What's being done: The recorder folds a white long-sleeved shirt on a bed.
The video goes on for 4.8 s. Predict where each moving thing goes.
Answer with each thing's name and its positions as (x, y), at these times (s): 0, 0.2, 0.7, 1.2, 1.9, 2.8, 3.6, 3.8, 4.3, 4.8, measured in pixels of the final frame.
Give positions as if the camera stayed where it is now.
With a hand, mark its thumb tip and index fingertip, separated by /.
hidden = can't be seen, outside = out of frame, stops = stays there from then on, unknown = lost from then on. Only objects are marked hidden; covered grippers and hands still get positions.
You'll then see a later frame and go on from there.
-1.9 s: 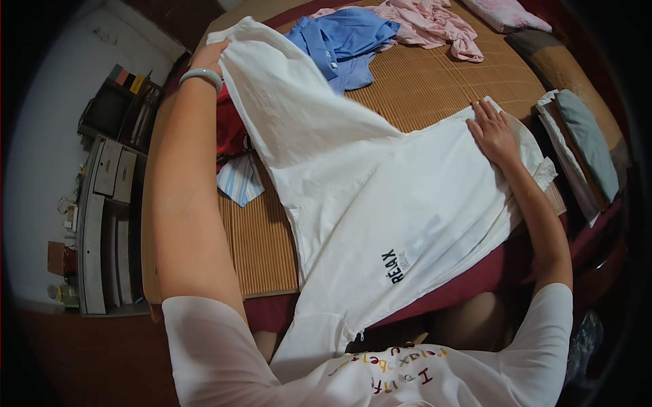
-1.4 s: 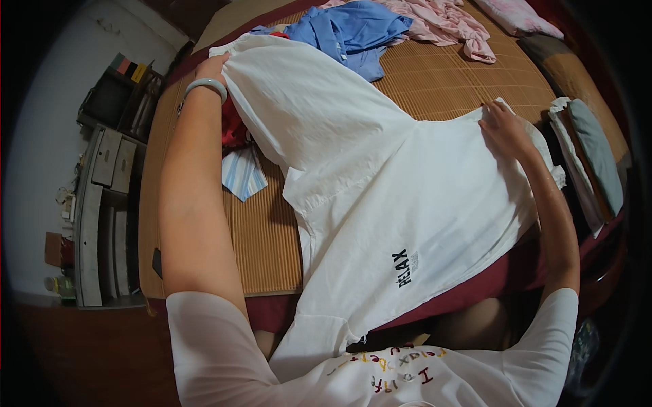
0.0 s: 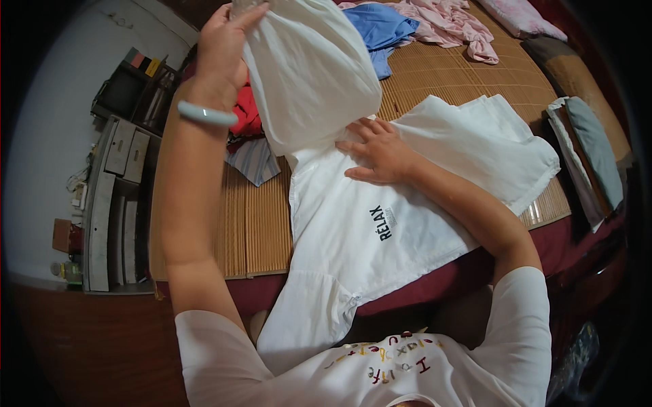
white long-sleeved shirt: (397, 188) (416, 201) (416, 196) (421, 196) (413, 195) (413, 195) (418, 191) (417, 194) (411, 199) (371, 188)
left hand: (258, 3)/outside (405, 154)/(395, 125) (422, 284)/(432, 273) (319, 210)/(317, 194) (302, 165)/(304, 163) (304, 182)/(297, 175) (325, 252)/(319, 242) (325, 290)/(319, 277) (276, 303)/(278, 294) (205, 231)/(201, 228)
right hand: (349, 172)/(343, 141) (356, 166)/(345, 139) (392, 139)/(381, 124) (363, 226)/(361, 195) (412, 208)/(396, 196) (433, 155)/(440, 137) (461, 108)/(473, 93) (461, 108)/(475, 91) (479, 115)/(494, 101) (468, 142)/(483, 125)

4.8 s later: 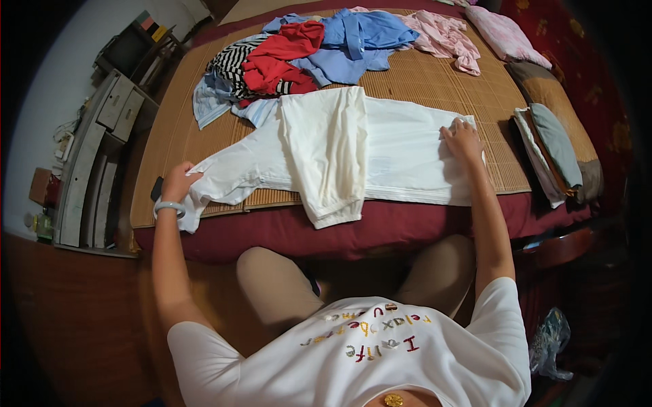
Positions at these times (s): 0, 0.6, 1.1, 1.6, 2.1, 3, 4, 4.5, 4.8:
white long-sleeved shirt: (362, 151) (368, 147) (371, 143) (370, 151) (369, 153) (379, 157) (392, 159) (402, 158) (406, 158)
left hand: (201, 176)/(196, 174) (317, 158)/(317, 150) (321, 159)/(320, 150) (311, 155)/(306, 140) (313, 149)/(308, 141) (297, 131)/(273, 121) (408, 181)/(413, 168) (357, 139)/(373, 132) (375, 132)/(384, 122)
right hand: (444, 130)/(458, 120) (349, 213)/(336, 184) (383, 143)/(377, 138) (451, 118)/(442, 116) (485, 123)/(472, 115) (466, 175)/(468, 145) (479, 165)/(481, 158) (486, 150)/(488, 148) (478, 126)/(479, 125)

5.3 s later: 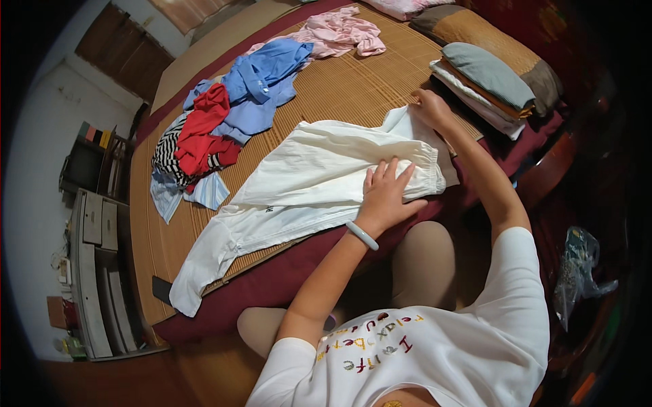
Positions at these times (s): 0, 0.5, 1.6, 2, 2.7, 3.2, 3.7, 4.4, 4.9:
white long-sleeved shirt: (326, 178) (333, 175) (340, 165) (331, 170) (319, 175) (340, 164) (332, 162) (311, 172) (315, 166)
left hand: (420, 201)/(407, 166) (328, 135)/(329, 110) (310, 130)/(301, 125) (322, 144)/(299, 112) (326, 145)/(302, 124) (339, 148)/(322, 122) (347, 154)/(325, 133) (194, 273)/(176, 279) (166, 273)/(165, 268)
right hand: (410, 104)/(413, 94) (405, 111)/(407, 97) (358, 136)/(362, 118) (382, 120)/(396, 121) (372, 135)/(381, 112) (344, 164)/(340, 141) (375, 137)/(379, 116) stops

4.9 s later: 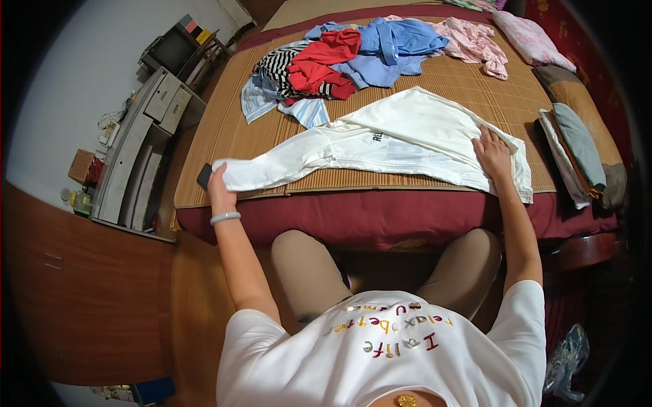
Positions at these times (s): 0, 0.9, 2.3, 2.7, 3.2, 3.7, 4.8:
white long-sleeved shirt: (418, 137) (435, 141) (441, 146) (438, 145) (435, 142) stops
left hand: (225, 164)/(225, 160) (460, 144)/(457, 132) (458, 122)/(452, 121) (466, 133)/(460, 131) (373, 122)/(361, 119) (351, 98)/(350, 105) (359, 136)/(349, 124)

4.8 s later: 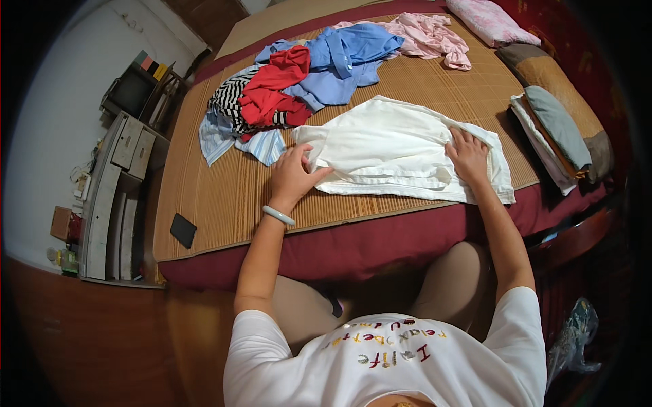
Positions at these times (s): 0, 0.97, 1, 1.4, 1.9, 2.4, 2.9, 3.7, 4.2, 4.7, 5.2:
left hand: (321, 165)/(308, 154) (297, 135)/(290, 139) (297, 135)/(288, 139) (404, 137)/(401, 134) (436, 132)/(428, 132) (427, 128)/(418, 128) (416, 168)/(407, 140) (440, 172)/(436, 144) (442, 178)/(436, 147) (450, 188)/(437, 145) (454, 189)/(438, 144)
right hand: (448, 147)/(454, 129) (452, 148)/(455, 130) (453, 148)/(455, 130) (452, 147)/(453, 130) (448, 148)/(452, 131) (446, 148)/(451, 132) (448, 148)/(452, 130) (450, 146)/(456, 129) (468, 118)/(480, 118) (456, 143)/(461, 130) (483, 134)/(496, 129)

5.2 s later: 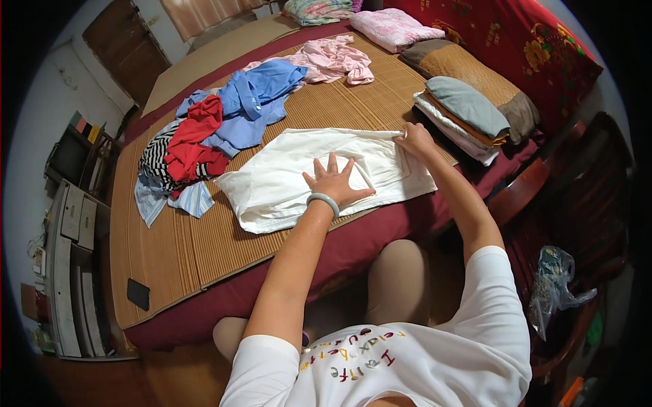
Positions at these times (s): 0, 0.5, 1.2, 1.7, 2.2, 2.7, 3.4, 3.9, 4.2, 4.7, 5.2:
white long-sleeved shirt: (328, 175) (328, 175) (323, 172) (302, 173) (302, 175) (308, 176) (299, 176) (282, 180) (279, 183) (274, 190) (276, 191)
right hand: (394, 138)/(406, 129) (393, 126)/(404, 124) (404, 132)/(411, 140) (314, 115)/(321, 118) (316, 99)/(320, 92) (382, 138)/(376, 136) (353, 131)/(352, 112) (269, 189)/(254, 170) (273, 198)/(261, 164) (272, 161)/(261, 152) (242, 157)/(250, 149)

